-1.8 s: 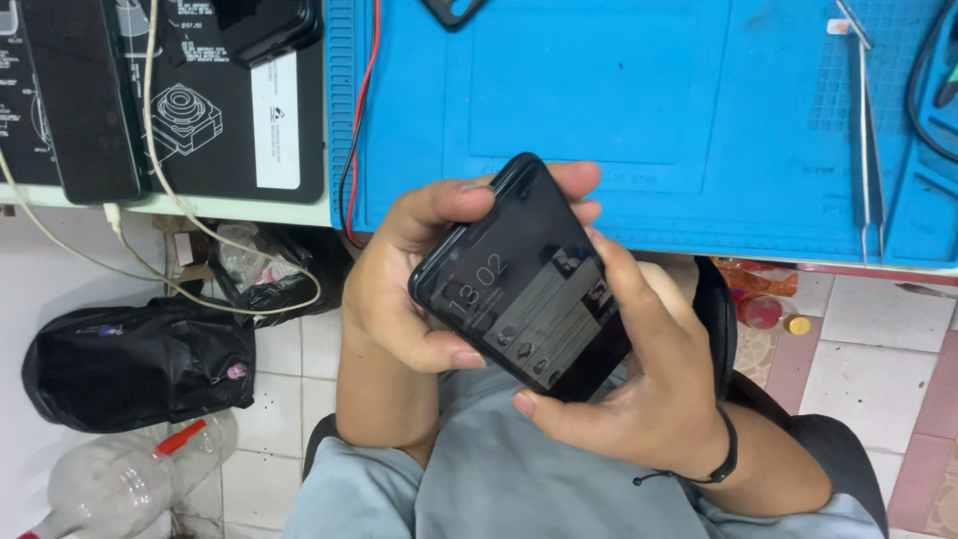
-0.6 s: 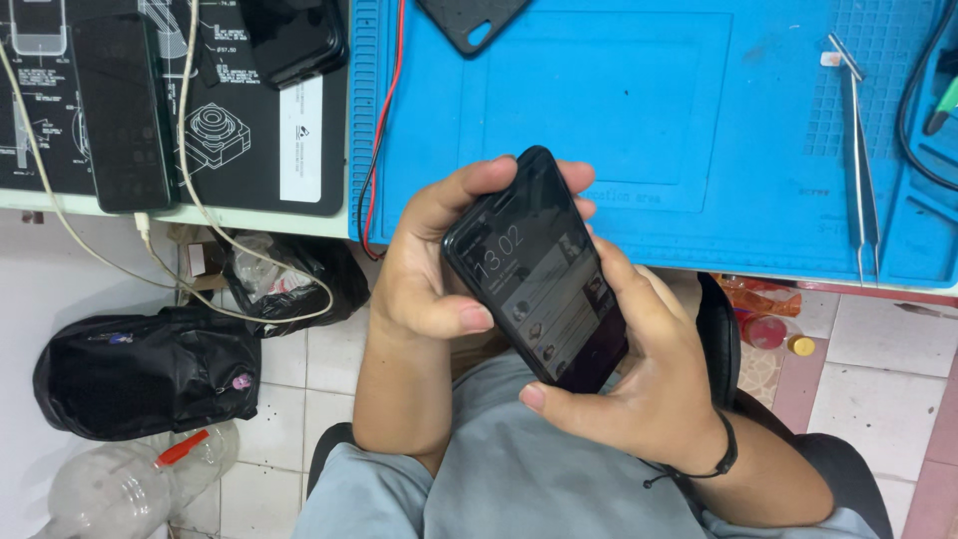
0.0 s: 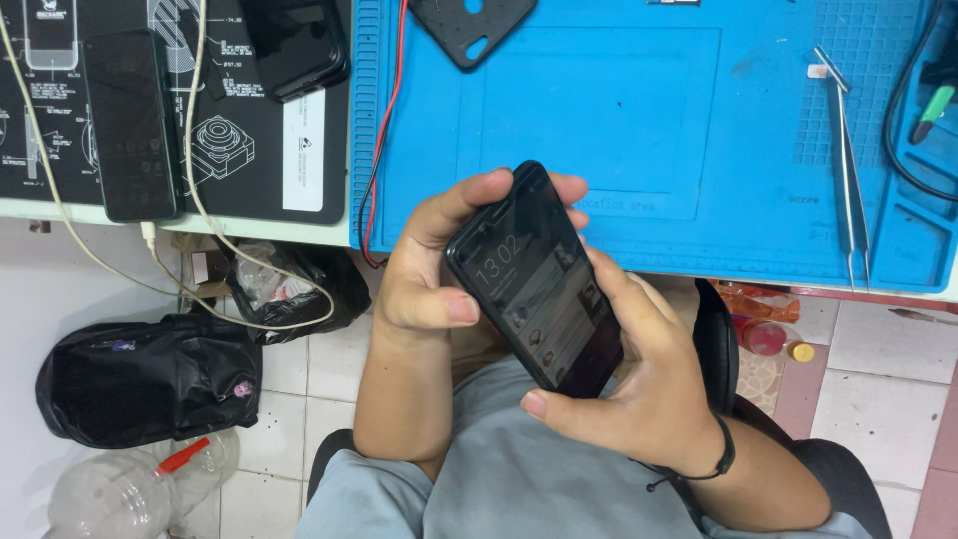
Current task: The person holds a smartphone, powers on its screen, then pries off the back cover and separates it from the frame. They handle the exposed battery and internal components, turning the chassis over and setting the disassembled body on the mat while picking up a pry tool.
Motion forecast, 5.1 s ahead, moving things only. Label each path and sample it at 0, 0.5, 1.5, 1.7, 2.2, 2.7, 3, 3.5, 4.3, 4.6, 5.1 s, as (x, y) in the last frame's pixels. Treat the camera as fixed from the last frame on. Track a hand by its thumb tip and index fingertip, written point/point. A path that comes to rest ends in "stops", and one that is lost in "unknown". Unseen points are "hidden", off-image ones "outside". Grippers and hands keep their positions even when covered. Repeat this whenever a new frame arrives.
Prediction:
black smartphone body: (536, 281) (532, 249) (522, 257) (522, 254) (600, 197) (643, 151) (658, 156) (606, 201) (593, 219) (589, 219) (607, 241)
left hand: (472, 312)/(505, 175) (507, 271)/(480, 119) (479, 271)/(486, 150) (483, 269)/(486, 145) (555, 307)/(552, 211) (583, 334)/(591, 237) (578, 324)/(585, 247) (562, 269)/(544, 178) (539, 225)/(529, 144) (502, 197)/(516, 170) (489, 271)/(522, 160)
right hand: (533, 399)/(582, 246) (540, 376)/(564, 233) (517, 389)/(558, 236) (524, 390)/(559, 237) (606, 276)/(627, 178) (626, 241)/(659, 150) (621, 243)/(688, 149) (595, 287)/(653, 182) (564, 328)/(620, 193) (575, 331)/(633, 186) (630, 336)/(646, 184)

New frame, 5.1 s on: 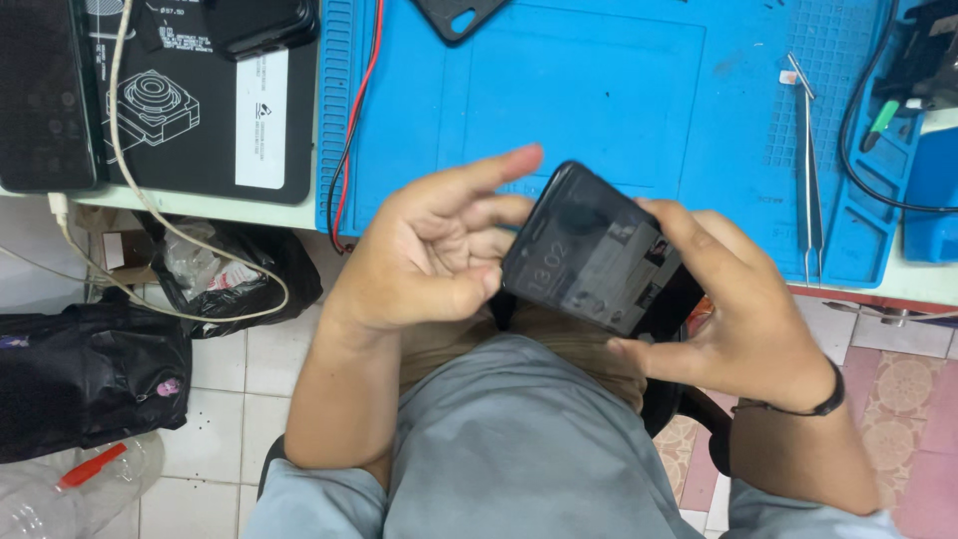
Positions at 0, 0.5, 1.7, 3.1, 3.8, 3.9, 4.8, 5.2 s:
black smartphone body: (602, 255) (608, 278) (544, 148) (559, 173) (564, 188) (566, 190) (584, 199) (571, 194)
left hand: (483, 281)/(520, 168) (501, 324)/(570, 218) (596, 191)/(540, 108) (605, 286)/(526, 96) (612, 309)/(527, 110) (609, 312)/(525, 110) (602, 320)/(539, 116) (601, 327)/(536, 121)
right hand: (615, 346)/(641, 199) (644, 341)/(643, 213) (603, 282)/(626, 216) (598, 327)/(613, 273) (622, 280)/(630, 254) (619, 284)/(630, 258) (621, 253)/(643, 235) (628, 262)/(611, 204)

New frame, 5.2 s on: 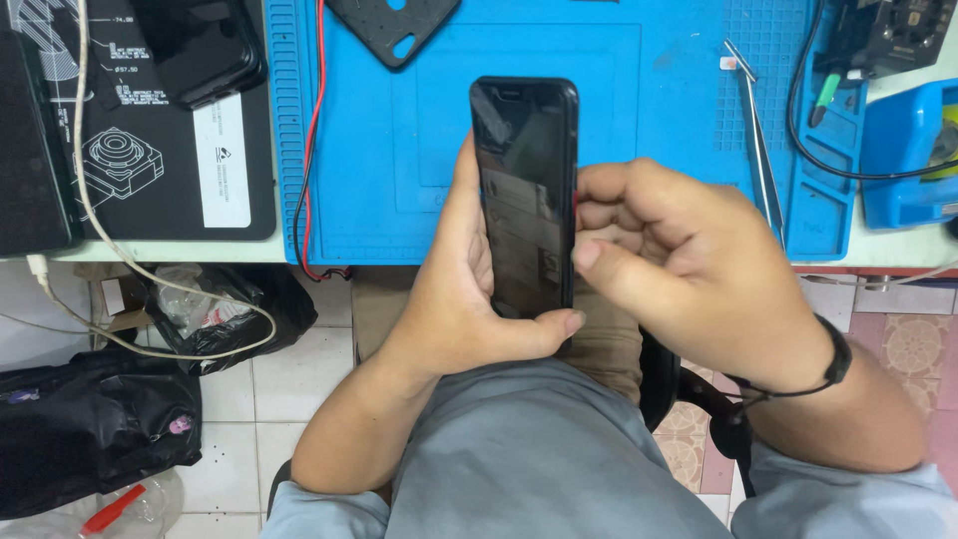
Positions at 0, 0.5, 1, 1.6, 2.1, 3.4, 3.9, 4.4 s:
black smartphone body: (527, 195) (478, 175) (476, 180) (471, 191) (487, 189) (523, 193) (532, 192) (541, 189)
left hand: (572, 320)/(485, 128) (548, 284)/(423, 117) (553, 290)/(417, 129) (529, 303)/(410, 140) (580, 295)/(412, 120) (569, 306)/(461, 119) (575, 309)/(466, 118) (567, 302)/(453, 112)
right hand: (589, 255)/(568, 200) (572, 324)/(556, 268) (573, 315)/(564, 270) (558, 323)/(543, 265) (567, 274)/(563, 224) (592, 172)/(586, 103) (601, 183)/(602, 109) (621, 202)/(614, 101)

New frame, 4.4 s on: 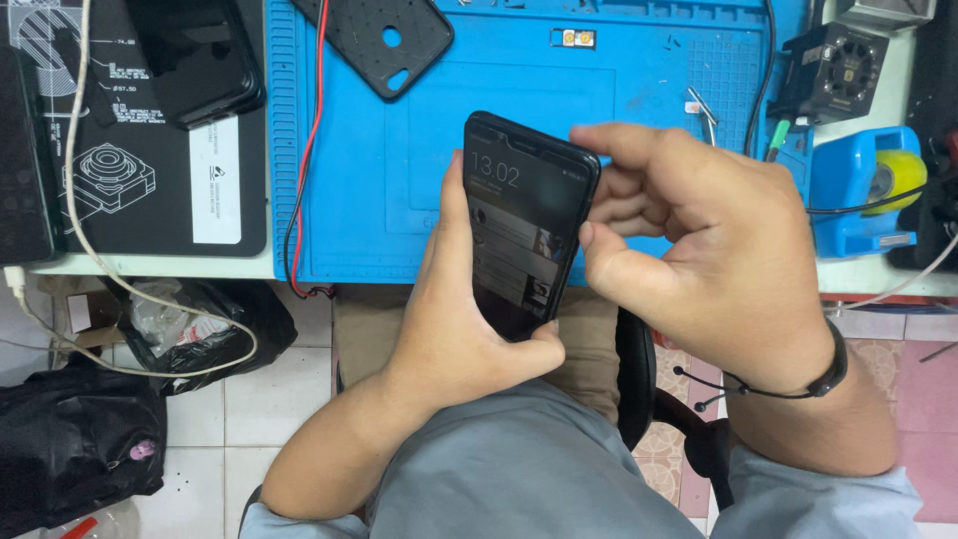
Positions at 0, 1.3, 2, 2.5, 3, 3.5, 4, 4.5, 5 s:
black smartphone body: (525, 222) (549, 243) (542, 224) (578, 226) (577, 157) (544, 167) (546, 171) (512, 166) (517, 176)
black phone back cover: hidden hidden hidden hidden (548, 159) (537, 171) (537, 178) (505, 205) (504, 223)
left hand: (548, 326)/(445, 149) (549, 349)/(478, 160) (532, 332)/(471, 144) (556, 335)/(501, 139) (579, 303)/(536, 126) (551, 305)/(531, 161) (543, 299)/(527, 167) (467, 179)/(471, 129) (467, 212)/(471, 173)
right hand: (597, 236)/(591, 146) (628, 234)/(626, 177) (636, 229)/(624, 165) (639, 213)/(626, 176) (552, 259)/(585, 122) (552, 261)/(555, 144) (547, 260)/(557, 141) (563, 269)/(541, 130) (571, 265)/(547, 133)

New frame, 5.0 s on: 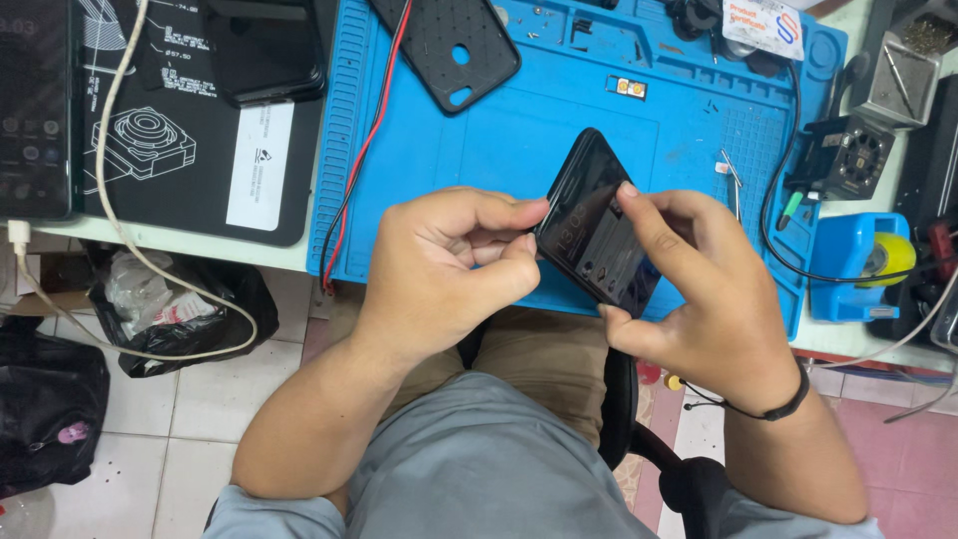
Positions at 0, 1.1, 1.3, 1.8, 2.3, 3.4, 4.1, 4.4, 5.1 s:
black smartphone body: (602, 228) (600, 205) (623, 212) (673, 212) (653, 236) (662, 201) stops
black phone back cover: (563, 264) (576, 218) (584, 223) (558, 226) (574, 236) (594, 249) (582, 318) (586, 347) (567, 327)
left hand: (532, 249)/(541, 212) (580, 287)/(563, 172) (593, 298)/(570, 169) (586, 302)/(552, 181) (604, 294)/(573, 192) (630, 312)/(592, 203) (520, 389)/(595, 289) (520, 412)/(598, 307) (535, 408)/(570, 303)
right hand: (612, 308)/(622, 189) (599, 306)/(606, 187) (609, 309)/(614, 195) (694, 259)/(615, 218) (622, 271)/(648, 241) (631, 228)/(631, 204) (626, 349)/(642, 287) (623, 388)/(654, 321) (603, 332)/(620, 274)

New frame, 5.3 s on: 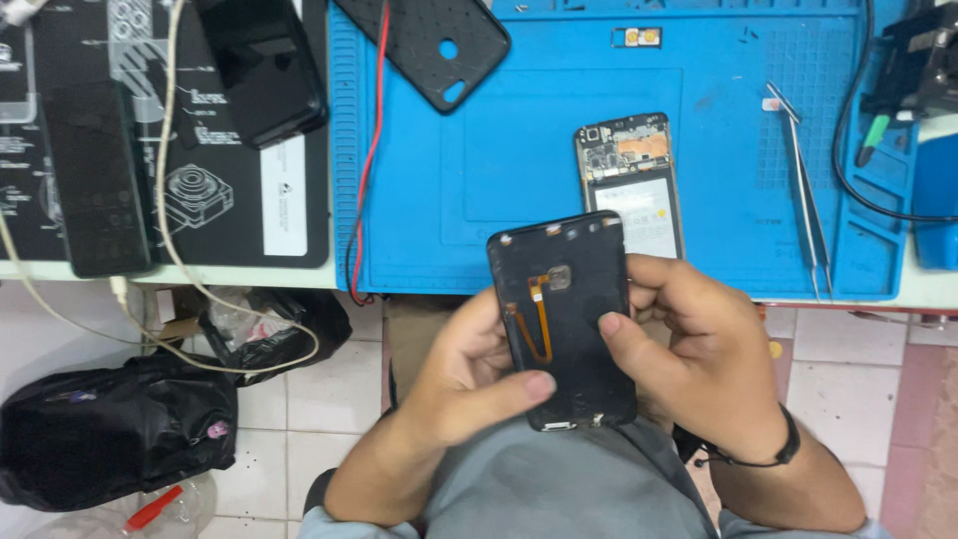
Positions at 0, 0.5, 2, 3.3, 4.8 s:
black smartphone body: (632, 202) (632, 202) (707, 212) (815, 212) (901, 280)
black phone back cover: (566, 322) (544, 365) (394, 277) (441, 278) (497, 322)
left hand: (537, 384)/(550, 290) (488, 357)/(510, 344) (328, 294)/(344, 283) (372, 288)/(389, 258) (431, 305)/(447, 286)
right hand: (612, 321)/(611, 270) (592, 357)/(574, 296) (636, 286)/(709, 191) (742, 306)/(767, 174) (861, 373)/(720, 245)

